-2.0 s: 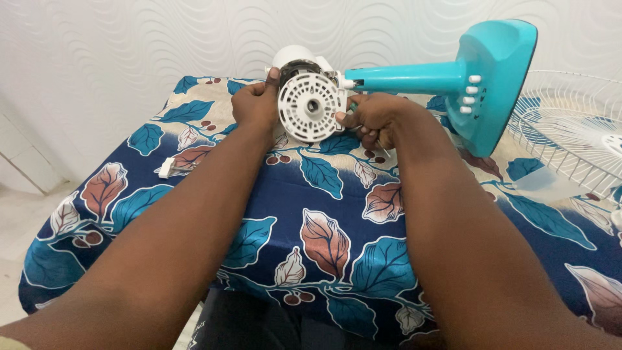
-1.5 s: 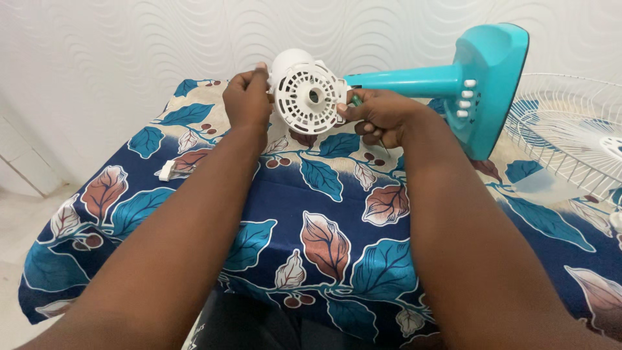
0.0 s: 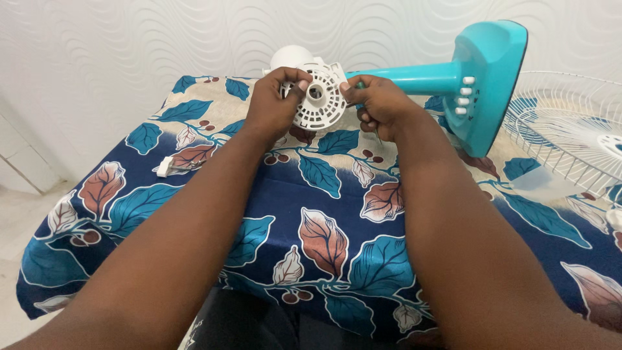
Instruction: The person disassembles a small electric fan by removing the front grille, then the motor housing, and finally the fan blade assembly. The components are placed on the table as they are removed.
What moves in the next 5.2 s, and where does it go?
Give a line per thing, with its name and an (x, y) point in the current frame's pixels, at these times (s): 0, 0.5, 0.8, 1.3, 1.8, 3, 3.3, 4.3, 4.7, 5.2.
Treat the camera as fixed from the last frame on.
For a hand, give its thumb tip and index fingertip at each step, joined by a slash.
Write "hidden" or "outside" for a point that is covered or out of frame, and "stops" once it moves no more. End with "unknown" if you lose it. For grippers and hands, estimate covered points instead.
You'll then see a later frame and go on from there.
white round slotted motor cover: (316, 98) (318, 98) (320, 98) (316, 95) (301, 112) (297, 119) (307, 117) (319, 129) (333, 115) (337, 113)
green-handled screwdriver: (365, 105) (366, 105) (367, 105) (364, 102) (356, 114) (352, 125) (357, 126) (316, 172) stops
left hand: (307, 83)/(311, 82) (307, 89)/(311, 85) (310, 89)/(313, 86) (303, 87)/(300, 82) (270, 110)/(275, 106) (246, 110)/(234, 113) (275, 95)/(282, 119) (281, 105)/(285, 125) (326, 148)/(308, 142) (329, 153)/(308, 155)
right hand: (340, 86)/(343, 93) (342, 86)/(345, 93) (343, 86)/(345, 92) (342, 82)/(341, 90) (324, 93)/(331, 97) (324, 100)/(329, 106) (329, 94)/(330, 103) (330, 102)/(332, 118) (349, 99)/(346, 109) (351, 97)/(344, 109)

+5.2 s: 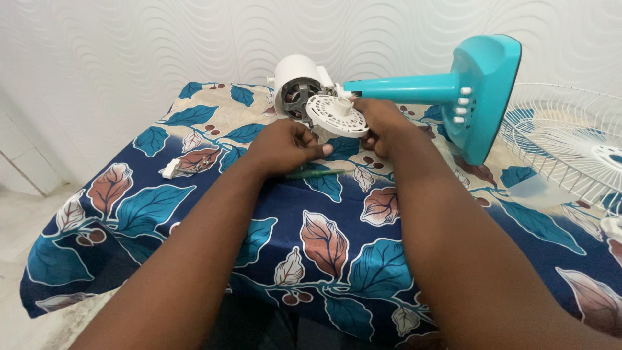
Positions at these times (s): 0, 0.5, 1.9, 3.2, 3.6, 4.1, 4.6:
white round slotted motor cover: (338, 115) (336, 118) (336, 117) (336, 115) (337, 113) (382, 109) (466, 120)
left hand: (330, 153)/(309, 154) (331, 132)/(312, 147) (330, 131)/(312, 144) (327, 128)/(311, 138) (323, 125)/(308, 138) (346, 101)/(345, 117) (413, 95)/(408, 120)
right hand: (352, 99)/(346, 111) (352, 100)/(347, 112) (355, 98)/(349, 113) (356, 98)/(351, 114) (366, 102)/(362, 112) (421, 121)/(404, 124) (519, 142)/(503, 151)

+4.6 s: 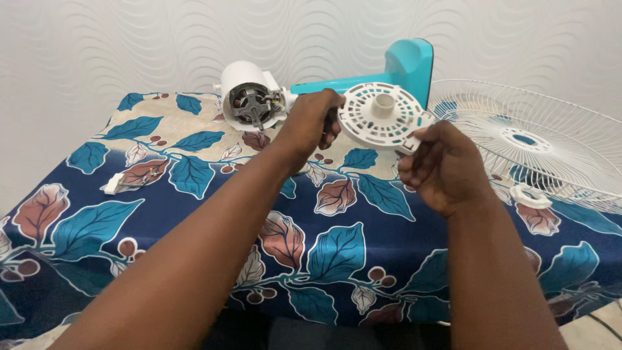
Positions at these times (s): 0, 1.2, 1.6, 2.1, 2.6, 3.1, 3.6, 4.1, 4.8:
white round slotted motor cover: (383, 115) (484, 131) (484, 131) (491, 129) (488, 137) (485, 145) stops
green-handled screwdriver: (261, 176) (261, 176) (261, 176) (261, 176) (261, 176) (260, 177) (259, 126) (289, 96) (272, 100)
white cylindrical motor housing: (245, 79) (245, 79) (245, 79) (245, 79) (245, 79) (231, 75) (236, 74) (243, 75) (239, 72)
left hand: (338, 95)/(337, 118) (434, 116)/(430, 144) (439, 122)/(433, 149) (412, 113)/(407, 139) (391, 108)/(388, 135) (287, 68)/(289, 86) (203, 77)/(203, 89) (218, 73)/(226, 83) (227, 71)/(220, 91)
right hand: (426, 131)/(415, 139) (510, 132)/(483, 139) (496, 128)/(471, 138) (480, 125)/(467, 128) (476, 104)/(467, 110) (272, 181)/(277, 167) (265, 136)/(268, 129) (272, 100)/(271, 109) (250, 109)/(248, 113)

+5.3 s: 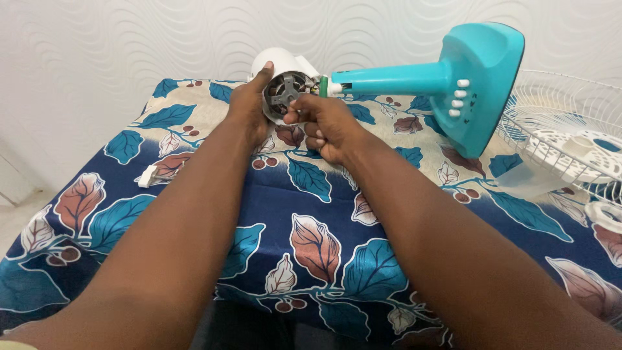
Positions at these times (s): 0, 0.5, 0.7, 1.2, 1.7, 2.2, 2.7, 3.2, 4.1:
green-handled screwdriver: (324, 91) (367, 91) (360, 90) (366, 87) (364, 84) (350, 80) (355, 80) stops
teal fan stand with motor: (412, 79) (413, 80) (412, 81) (414, 81) (425, 68) (423, 66) (426, 67) (425, 69) (421, 74)
left hand: (268, 64)/(280, 75) (274, 67)/(279, 78) (274, 67)/(278, 78) (273, 69)/(275, 80) (271, 63)/(277, 66) (272, 62)/(256, 78) (273, 63)/(282, 77) (266, 62)/(248, 83) (267, 63)/(227, 78)
right hand: (298, 99)/(296, 107) (344, 89)/(341, 102) (338, 88)/(332, 104) (341, 80)/(342, 91) (333, 76)/(341, 83) (326, 73)/(340, 81) (333, 71)/(333, 78) (334, 68)/(327, 82) (340, 67)/(323, 82)

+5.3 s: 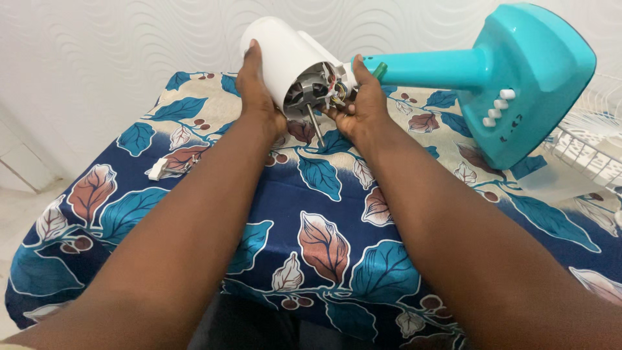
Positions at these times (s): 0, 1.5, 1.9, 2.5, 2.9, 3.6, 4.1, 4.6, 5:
white cylindrical motor housing: (284, 55) (278, 56) (280, 56) (276, 55) (282, 59) (267, 61) (249, 65) (238, 68) (228, 68)
left hand: (250, 38)/(274, 41) (225, 48)/(275, 44) (241, 43)/(283, 47) (239, 41)/(267, 42) (248, 36)/(285, 48) (244, 40)/(264, 54) (235, 40)/(219, 74) (228, 45)/(202, 82) (209, 44)/(200, 74)

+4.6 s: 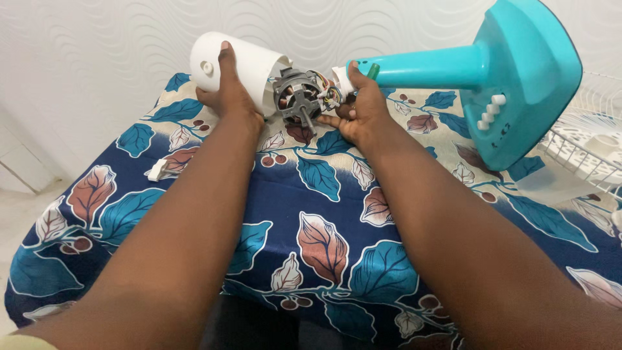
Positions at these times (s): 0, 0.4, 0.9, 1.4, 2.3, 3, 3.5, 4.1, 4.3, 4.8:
green-handled screwdriver: (372, 73) (373, 72) (371, 72) (372, 72) (374, 72) (372, 72) (368, 67) (297, 86) (284, 99) (288, 89)
white cylindrical motor housing: (236, 69) (226, 68) (228, 60) (230, 49) (239, 52) (227, 55) (215, 56) (211, 51) (217, 54) (220, 51)
left hand: (226, 45)/(201, 82) (207, 45)/(198, 75) (205, 35)/(193, 74) (212, 31)/(192, 21) (199, 32)/(183, 30) (173, 31)/(202, 29) (156, 42)/(187, 36) (150, 53)/(194, 32) (156, 48)/(200, 31) (159, 28)/(198, 12)
right hand: (353, 62)/(337, 79) (354, 63)/(342, 78) (352, 73)/(343, 89) (352, 75)/(342, 89) (352, 75)/(343, 90) (354, 74)/(344, 90) (357, 58)/(374, 82) (266, 86)/(290, 85) (260, 113)/(282, 87) (285, 95)/(296, 90)

